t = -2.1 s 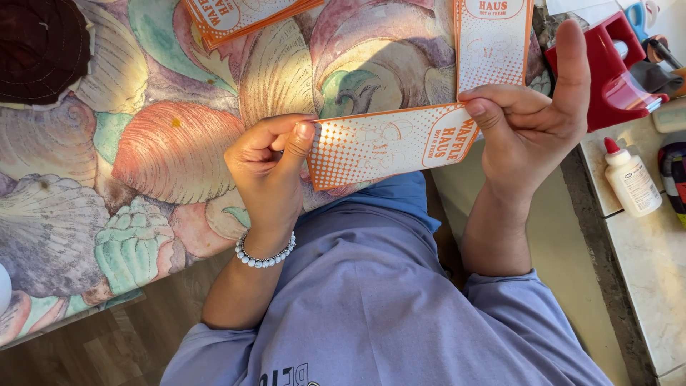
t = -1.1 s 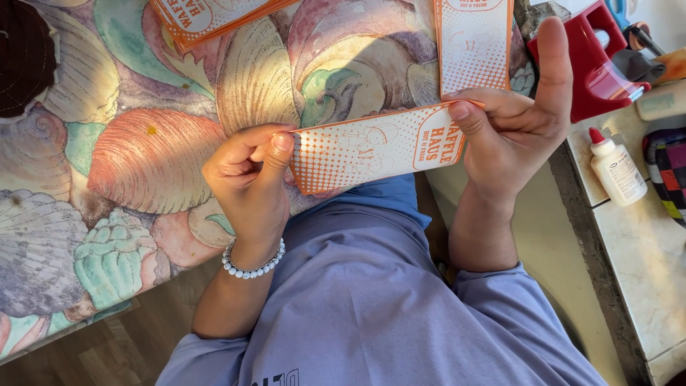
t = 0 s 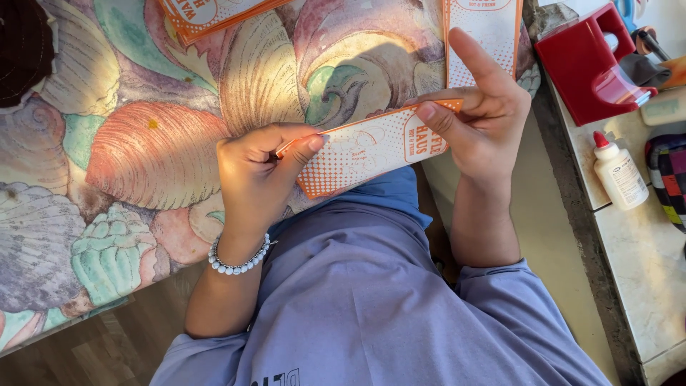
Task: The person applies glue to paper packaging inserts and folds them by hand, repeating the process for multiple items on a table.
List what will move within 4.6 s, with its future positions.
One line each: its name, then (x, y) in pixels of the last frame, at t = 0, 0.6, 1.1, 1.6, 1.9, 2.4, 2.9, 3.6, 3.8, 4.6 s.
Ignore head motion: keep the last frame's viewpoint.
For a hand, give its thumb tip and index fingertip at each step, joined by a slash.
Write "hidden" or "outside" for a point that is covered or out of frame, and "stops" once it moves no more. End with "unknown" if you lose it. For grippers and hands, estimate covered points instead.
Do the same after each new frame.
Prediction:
folded orange and white Waffle Haus paper sleeve: (370, 150) (358, 146) (346, 127) (344, 123) (350, 123) (386, 134) (493, 31) outside outside outside
stack of folded Waffle Haus paper sleeves: (483, 38) (483, 38) (483, 38) (483, 38) (483, 38) (483, 38) (483, 38) outside outside outside
left hand: (317, 137)/(318, 135) (303, 135)/(305, 133) (304, 142)/(293, 98) (323, 170)/(311, 126) (314, 179)/(305, 136) (352, 195)/(358, 167) (481, 50)/(450, 23) (456, 17)/(464, 2) outside (436, 18)/outside
right hand: (421, 106)/(459, 36) (419, 91)/(447, 34) (369, 66)/(361, 59) (360, 92)/(353, 75) (383, 75)/(378, 58) (398, 158)/(451, 108) (502, 40)/(554, 8) (497, 9)/outside outside (448, 28)/outside

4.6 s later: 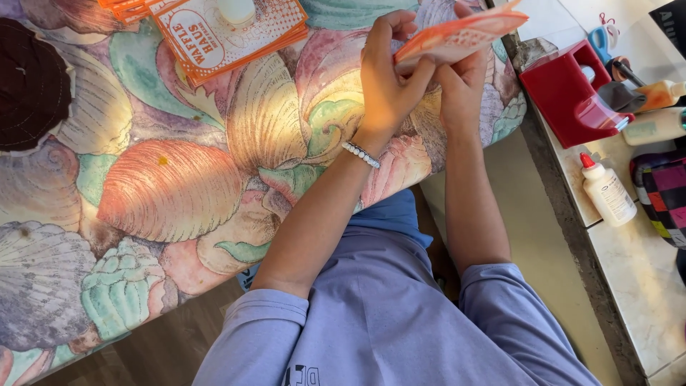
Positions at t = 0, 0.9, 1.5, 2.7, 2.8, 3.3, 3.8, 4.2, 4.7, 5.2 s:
folded orange and white Waffle Haus paper sleeve: (459, 40) (438, 35) (441, 35) (416, 2) (417, 5) (420, 0) (429, 6) (431, 4) (423, 10) (421, 13)
stack of folded Waffle Haus paper sleeves: (459, 35) (438, 36) (441, 36) (416, 3) (417, 6) (420, 2) (429, 9) (431, 6) (423, 12) (421, 13)
left hand: (423, 57)/(411, 18) (408, 50)/(401, 32) (410, 61)/(397, 24) (392, 72)/outside (395, 72)/outside (392, 59)/outside (402, 61)/outside (404, 58)/outside (396, 69)/outside (400, 8)/outside
right hand: (434, 63)/(462, 9) (437, 53)/(447, 17) (431, 60)/(443, 13) (426, 13)/(423, 4) (419, 18)/(423, 2) outside (447, 3)/(466, 9) (446, 31)/outside outside/(438, 1) (452, 15)/outside

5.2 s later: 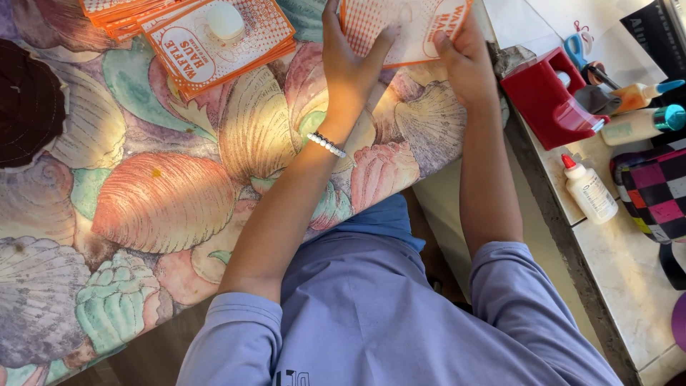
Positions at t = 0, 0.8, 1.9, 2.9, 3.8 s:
folded orange and white Waffle Haus paper sleeve: (405, 29) (349, 1) (343, 12) (328, 4) (333, 14)
stack of folded Waffle Haus paper sleeves: (405, 30) (349, 3) (343, 14) (329, 6) (334, 16)
left hand: (385, 25)/outside (344, 57)/outside (353, 62)/(343, 28) (275, 79)/(268, 43) (187, 81)/(167, 70)
right hand: (435, 31)/(434, 9) (390, 8)/outside (380, 28)/(365, 20) (315, 32)/(316, 9) (201, 59)/(203, 61)

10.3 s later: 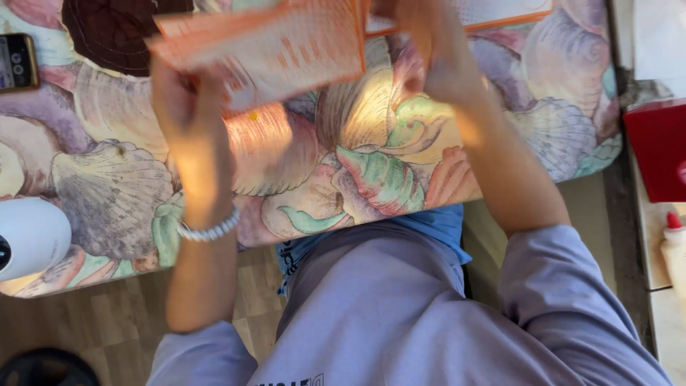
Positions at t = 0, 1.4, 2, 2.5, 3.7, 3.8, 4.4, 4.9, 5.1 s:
Waffle Haus paper insert: (268, 56) (369, 191) (381, 114) (393, 103) (461, 89) (460, 89) (441, 89) (447, 88) (469, 84)
Waffle Haus paper insert: hidden hidden (315, 125) (305, 125) (291, 112) stops
Waffle Haus paper insert: hidden hidden hidden (349, 118) (376, 108) (380, 106) (360, 107) (354, 104) (354, 104)
Waffle Haus paper insert: hidden hidden hidden hidden hidden hidden hidden (392, 102) (408, 94)
left hand: (219, 76)/(207, 55) (355, 203)/(326, 167) (333, 136)/(310, 111) (332, 164)/(320, 105) (376, 178)/(393, 140) (374, 174)/(395, 139) (355, 175)/(378, 140) (369, 172)/(390, 137) (389, 169)/(410, 141)

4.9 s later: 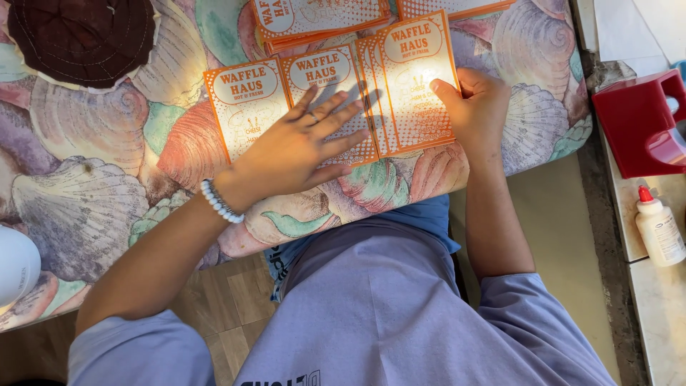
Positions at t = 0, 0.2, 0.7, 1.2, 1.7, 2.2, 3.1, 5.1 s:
Waffle Haus paper insert: (419, 81) (441, 76) (473, 73) (517, 73) (504, 83) (504, 83) (517, 110) (512, 115)
Waffle Haus paper insert: (367, 99) (381, 90) (400, 85) stops
Waffle Haus paper insert: hidden (400, 88) (437, 84) (468, 75) (484, 67) stops
left hand: (349, 170)/(367, 134) (368, 167)/(387, 137) (374, 169)/(388, 138) (437, 169)/(458, 135) (454, 169)/(475, 141) (447, 170)/(464, 142) (448, 153)/(478, 129) (439, 175)/(449, 158)
right hand: (437, 83)/(472, 104) (458, 79)/(490, 100) (490, 76)/(512, 98) (532, 73)/(534, 59) (550, 104)/(571, 99) (534, 120)/(552, 117) (461, 176)/(460, 157) outside

